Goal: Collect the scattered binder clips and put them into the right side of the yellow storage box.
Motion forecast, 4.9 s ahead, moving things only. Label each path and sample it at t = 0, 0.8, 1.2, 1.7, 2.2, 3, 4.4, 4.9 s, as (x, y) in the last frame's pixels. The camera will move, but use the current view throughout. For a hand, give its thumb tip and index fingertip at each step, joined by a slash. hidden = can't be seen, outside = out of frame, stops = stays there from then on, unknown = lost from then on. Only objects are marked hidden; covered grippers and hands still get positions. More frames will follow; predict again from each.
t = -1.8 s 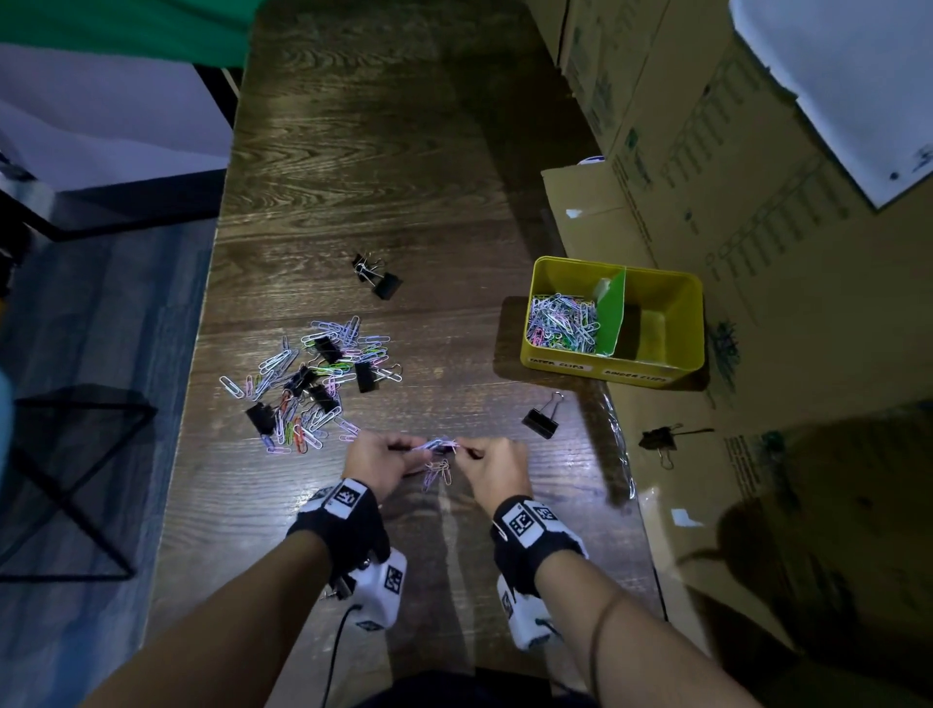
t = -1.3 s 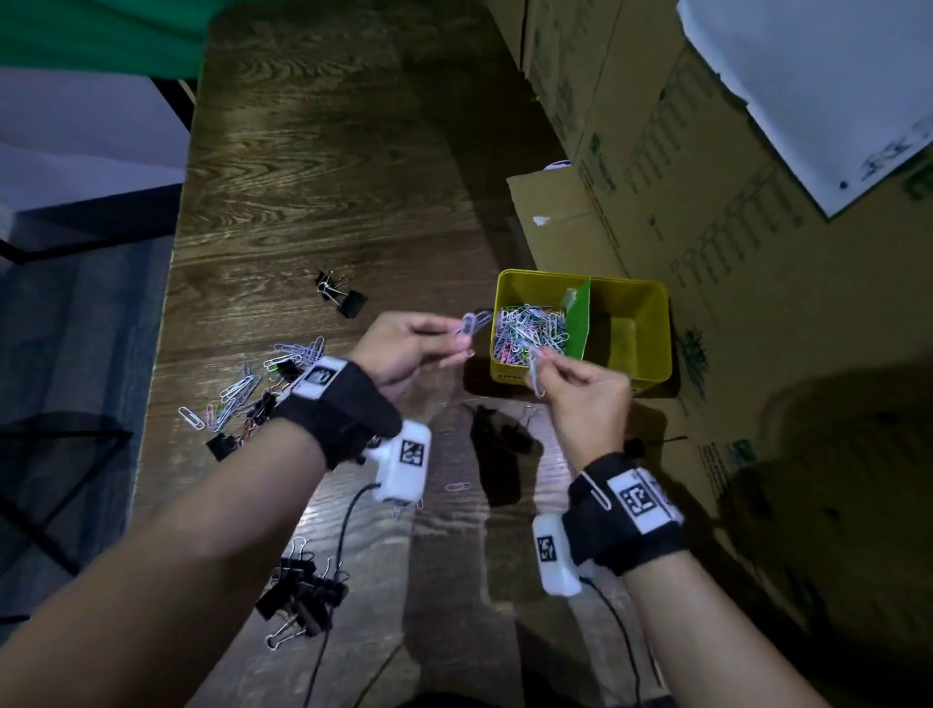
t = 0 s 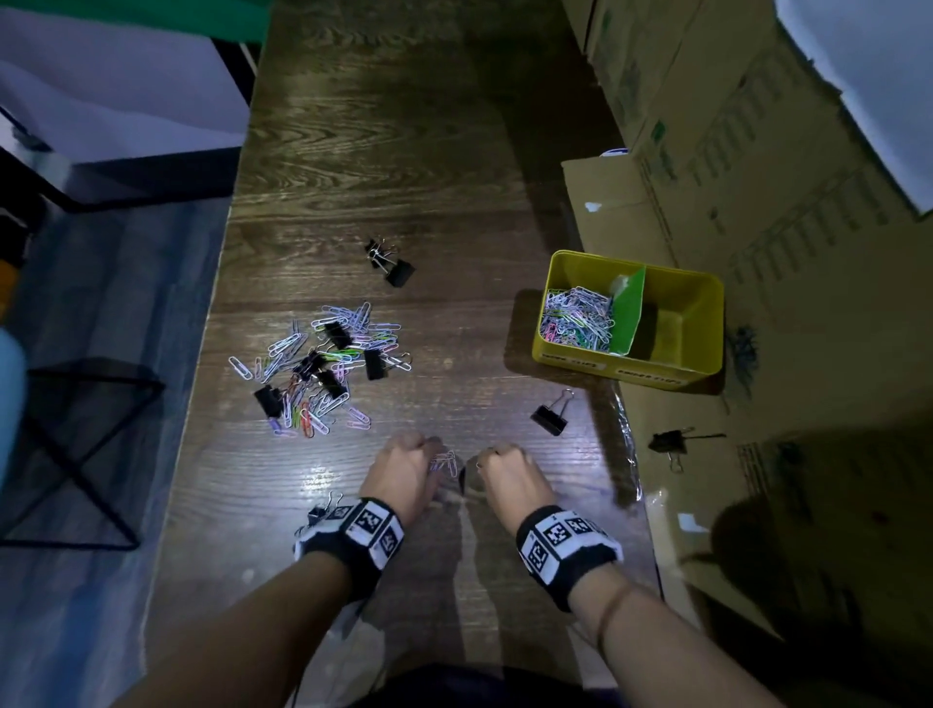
black binder clip: (268, 400) (268, 400) (268, 400) (268, 400) (268, 400) hidden (267, 405) (281, 295)
black binder clip: (331, 382) (331, 382) (331, 382) (331, 382) (331, 382) hidden (334, 385) (409, 302)
few colored paper clips: (448, 466) (437, 460) (432, 458) (433, 462) (430, 461) (505, 333) hidden hidden
left hand: (440, 476)/(442, 451) (431, 468)/(427, 463) (421, 470)/(412, 460) (422, 469)/(413, 463) (410, 465)/(414, 464) (495, 341)/(496, 346) (277, 421)/(277, 386) (290, 313)/(284, 283)
right hand: (494, 472)/(482, 463) (469, 472)/(458, 460) (464, 470)/(455, 461) (464, 499)/(456, 484) (456, 476)/(445, 466) (536, 410)/(529, 399) (308, 395)/(315, 369) (391, 298)/(391, 296)

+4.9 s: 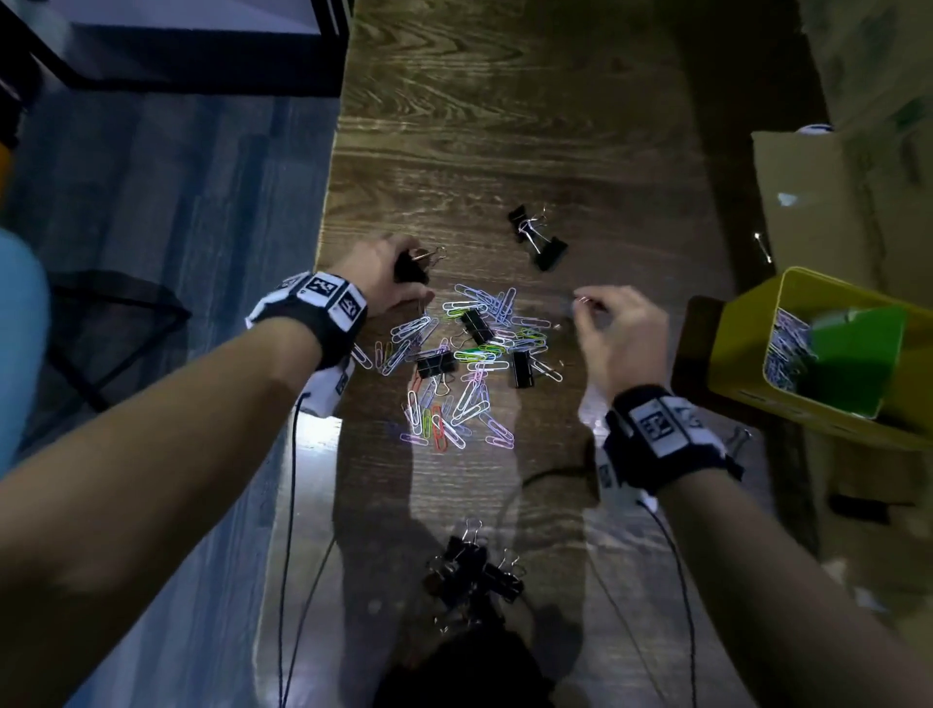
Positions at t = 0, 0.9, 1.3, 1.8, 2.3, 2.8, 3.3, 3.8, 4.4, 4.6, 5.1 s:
black binder clip: (411, 267) (408, 290) (407, 300) stops
black binder clip: (586, 304) (614, 306) stops
black binder clip: (436, 363) (474, 243) (480, 222) stops
black binder clip: (523, 369) (535, 365) (634, 323) (643, 323) stops
black binder clip: (477, 326) (477, 326) (477, 328) (507, 246) stops
pile of colored paper clips: (459, 368) (459, 368) (459, 368) (459, 368) (471, 391) (454, 391) (510, 393) (583, 429) (562, 449) (588, 444) (574, 451)
left hand: (424, 292)/(412, 250) (460, 246)/(465, 232) (490, 350)/(482, 313) (519, 258)/(518, 231) (470, 376)/(486, 331) (418, 369)/(393, 315) (499, 393)/(481, 335) (582, 434)/(569, 378) (529, 433)/(493, 386) (589, 444)/(565, 394) (566, 446)/(566, 397)
right hand: (575, 300)/(571, 295) (525, 378)/(524, 347) (628, 328)/(635, 299) (506, 388)/(516, 335) (479, 400)/(493, 337) (471, 421)/(505, 355) (496, 446)/(537, 344) (543, 496)/(576, 390) (547, 520)/(571, 387) (557, 510)/(582, 396) (570, 471)/(576, 408)

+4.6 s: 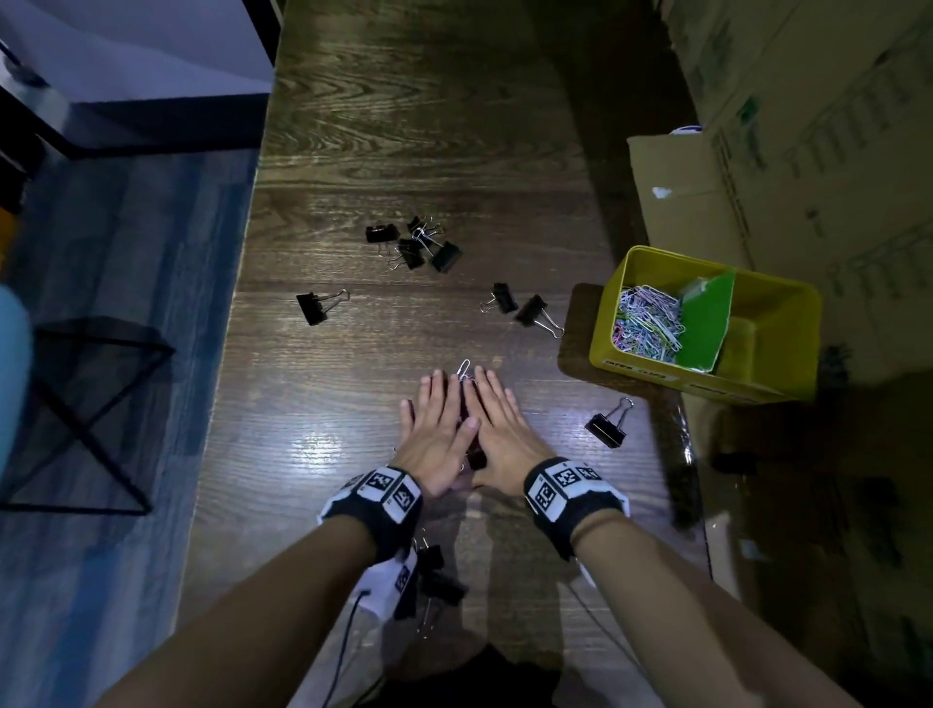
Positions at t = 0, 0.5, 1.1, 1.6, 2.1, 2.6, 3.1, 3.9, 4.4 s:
pile of colored paper clips: (464, 416) (455, 424) (464, 432) (465, 440) (465, 440) (465, 440) (465, 440) (448, 425) (450, 419)
handful of colored paper clips: hidden hidden (512, 396) (584, 364) (680, 290) (644, 322) hidden hidden hidden
left hand: (472, 418)/(453, 377) (458, 424)/(460, 381) (449, 406)/(441, 396) (482, 358)/(480, 346) (674, 314)/(662, 285) (600, 299)/(608, 294) (388, 494)/(390, 505) (438, 449)/(442, 406) (424, 434)/(417, 422)
right hand: (450, 482)/(469, 377) (459, 445)/(466, 389) (487, 404)/(501, 367) (561, 356)/(581, 324) (693, 279)/(712, 260) (650, 279)/(653, 258) (456, 526)/(455, 517) (461, 453)/(461, 411) (471, 434)/(471, 409)

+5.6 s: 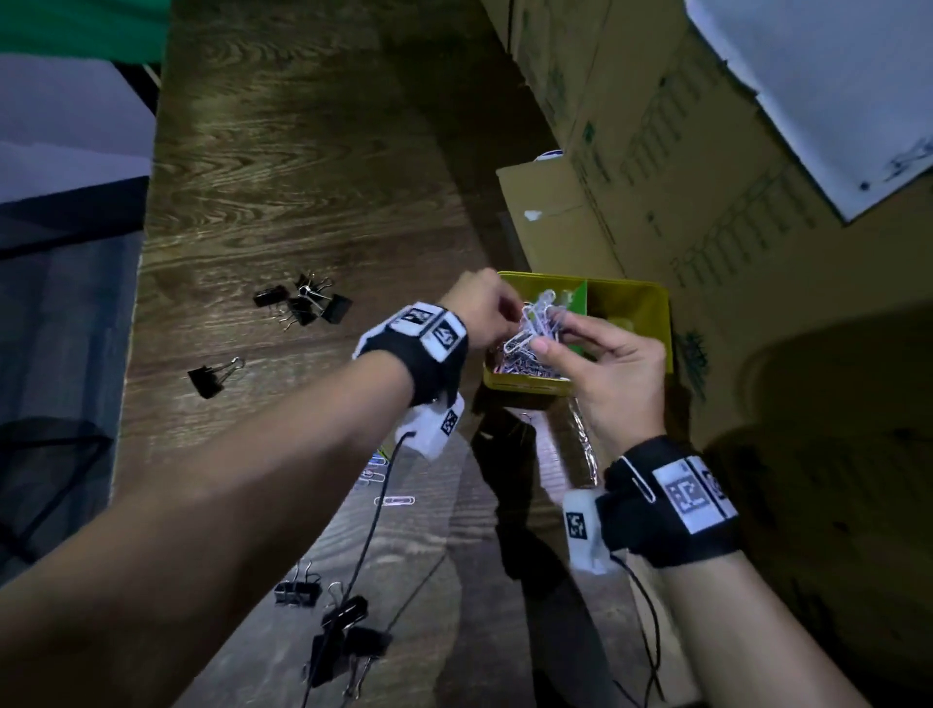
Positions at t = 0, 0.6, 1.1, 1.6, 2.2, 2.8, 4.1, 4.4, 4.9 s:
pile of colored paper clips: (531, 330) (506, 333) (523, 339) stops
small bunch of colored paper clips: hidden hidden (368, 462) (363, 467) (355, 483) (345, 472) (571, 288) (518, 317) hidden
few pastel paper clips: hidden hidden hidden hidden hidden (370, 505) (370, 505) (370, 505) (361, 484)
left hand: (523, 325)/(520, 320) (433, 337)/(460, 336) (328, 477)/(344, 451) (356, 503)/(351, 457) (347, 489)/(355, 477) (345, 488)/(345, 471) (525, 346)/(531, 334) (451, 324)/(459, 321) (365, 520)/(354, 447)
right hand: (532, 347)/(552, 311) (510, 338)/(512, 309) (393, 481)/(388, 423) (387, 499)/(376, 456) (391, 497)/(389, 490) (358, 476)/(370, 471) (555, 297)/(556, 293) (521, 335)/(534, 310) (375, 526)/(371, 442)

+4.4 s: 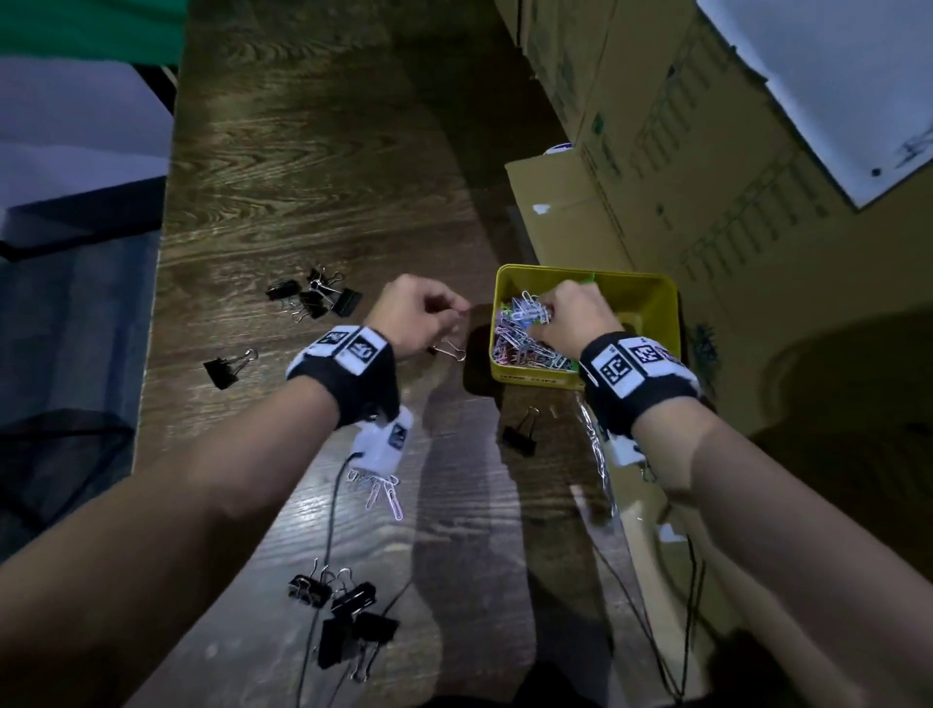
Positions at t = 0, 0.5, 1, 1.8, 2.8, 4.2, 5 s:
few pastel paper clips: (380, 492) (372, 473) (374, 475) (405, 473) (442, 454) hidden (467, 452)
left hand: (460, 316)/(468, 313) (375, 508)/(366, 438) (362, 518)/(368, 506) (368, 486)/(376, 465) (317, 468)/(317, 451) (374, 487)/(377, 464) (358, 465)/(351, 473)
right hand: (530, 328)/(544, 302) (385, 514)/(381, 432) (407, 488)/(394, 472) (405, 484)/(415, 488) (440, 446)/(432, 449) (402, 511)/(409, 512) (459, 439)/(465, 453)

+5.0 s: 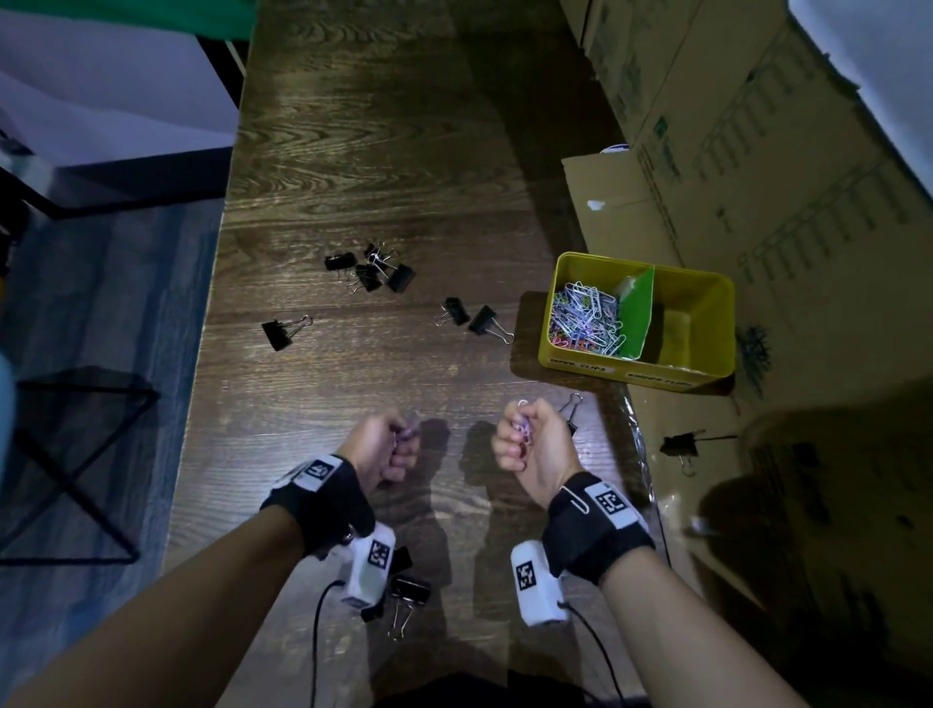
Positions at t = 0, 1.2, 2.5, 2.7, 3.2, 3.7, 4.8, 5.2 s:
black binder clip: (277, 334) (277, 334) (277, 334) (278, 335) (380, 396) (397, 413) stops
black binder clip: (569, 426) (569, 426) (453, 379) (454, 378) (452, 385) (451, 393) (468, 479) hidden
black binder clip: (410, 590) (410, 590) (412, 423) (415, 421) (415, 421) (415, 421) (432, 467) (433, 495)
black binder clip: (392, 563) (392, 563) (387, 408) (386, 406) (386, 406) (386, 406) (391, 462) (385, 468)
black binder clip: (372, 600) (372, 600) (383, 435) (385, 435) (385, 435) (385, 435) (385, 435) (401, 521)
black binder clip: hidden (370, 544) (343, 459) (346, 459) (346, 459) (346, 459) (382, 500) hidden
left hand: (410, 431)/(405, 438) (552, 286)/(557, 299) (374, 400)/(384, 356) (304, 342)/(291, 305) (381, 353)/(391, 328) (417, 296)/(423, 270) (377, 469)/(366, 425) (405, 462)/(382, 422)
right hand: (513, 414)/(521, 426) (674, 289)/(660, 290) (450, 359)/(481, 322) (448, 324)/(471, 280) (422, 379)/(436, 340) (426, 392)/(431, 349) (438, 478)/(462, 417) (434, 480)/(451, 437)

